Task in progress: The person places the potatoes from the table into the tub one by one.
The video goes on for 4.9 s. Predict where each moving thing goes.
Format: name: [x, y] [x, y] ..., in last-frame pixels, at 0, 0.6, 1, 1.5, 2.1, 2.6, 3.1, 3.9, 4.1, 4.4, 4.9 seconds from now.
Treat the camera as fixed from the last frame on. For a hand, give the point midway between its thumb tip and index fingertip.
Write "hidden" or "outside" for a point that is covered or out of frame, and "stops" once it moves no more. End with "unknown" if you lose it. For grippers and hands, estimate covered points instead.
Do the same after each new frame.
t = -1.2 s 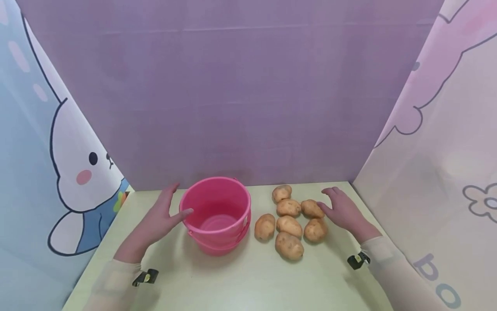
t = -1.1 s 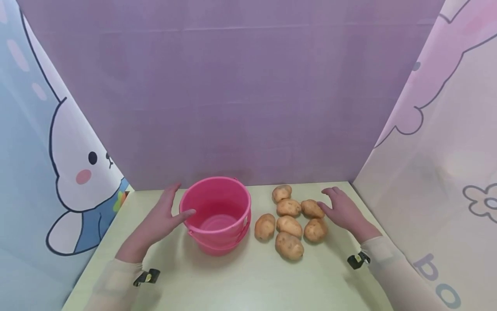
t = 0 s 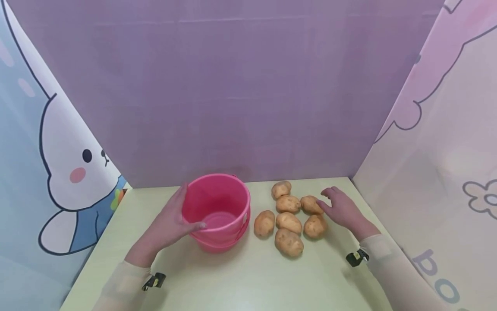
round brown potato: [315, 226] [315, 226] [315, 226] [315, 226] [315, 226] [314, 227] [313, 228] [314, 217] [310, 210] [301, 202] [288, 194]
right hand: [318, 198] [316, 202] [314, 207] [310, 217] [306, 226] [305, 227] [304, 229] [305, 217] [301, 212] [291, 206] [277, 198]

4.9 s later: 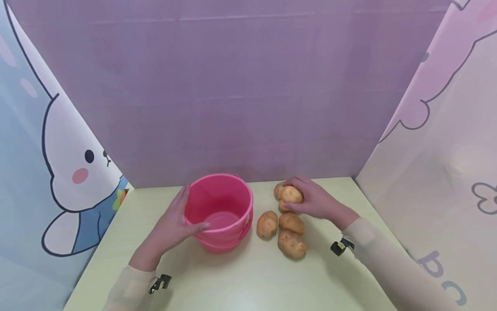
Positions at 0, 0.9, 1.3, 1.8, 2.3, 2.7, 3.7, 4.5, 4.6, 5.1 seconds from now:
round brown potato: [292, 195] [271, 186] [257, 184] [241, 188] [226, 194] [218, 198] [216, 203] [216, 225] stops
right hand: [281, 199] [262, 192] [246, 191] [231, 194] [218, 201] [210, 205] [208, 210] [214, 204] [217, 201] [241, 197]

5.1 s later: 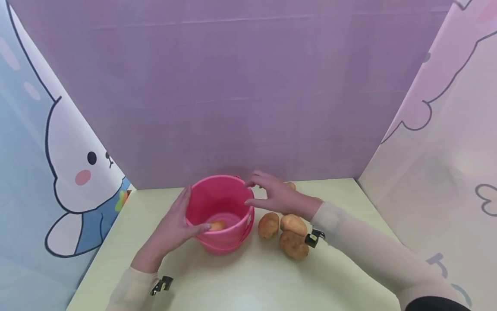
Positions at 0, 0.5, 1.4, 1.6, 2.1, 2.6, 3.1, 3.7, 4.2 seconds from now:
right hand: [243, 198] [275, 198] [309, 197] [313, 197] [316, 198] [312, 198] [309, 200] stops

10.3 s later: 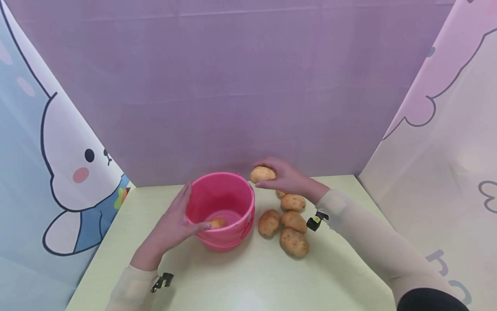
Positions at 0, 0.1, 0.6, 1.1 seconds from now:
oblong brown potato: [262, 175] [261, 175] [248, 179] [239, 181]
right hand: [252, 177] [250, 177] [237, 182] [228, 186]

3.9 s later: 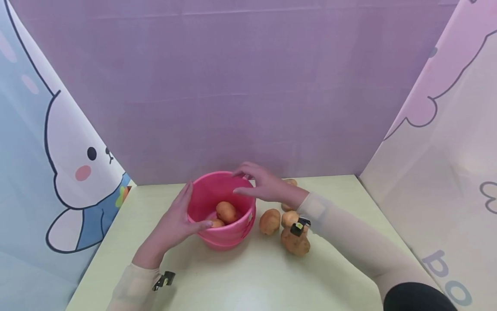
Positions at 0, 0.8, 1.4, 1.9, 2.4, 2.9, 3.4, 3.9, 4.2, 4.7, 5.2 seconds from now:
right hand: [231, 186] [264, 198] [280, 211] [286, 213] [287, 215] [285, 216] stops

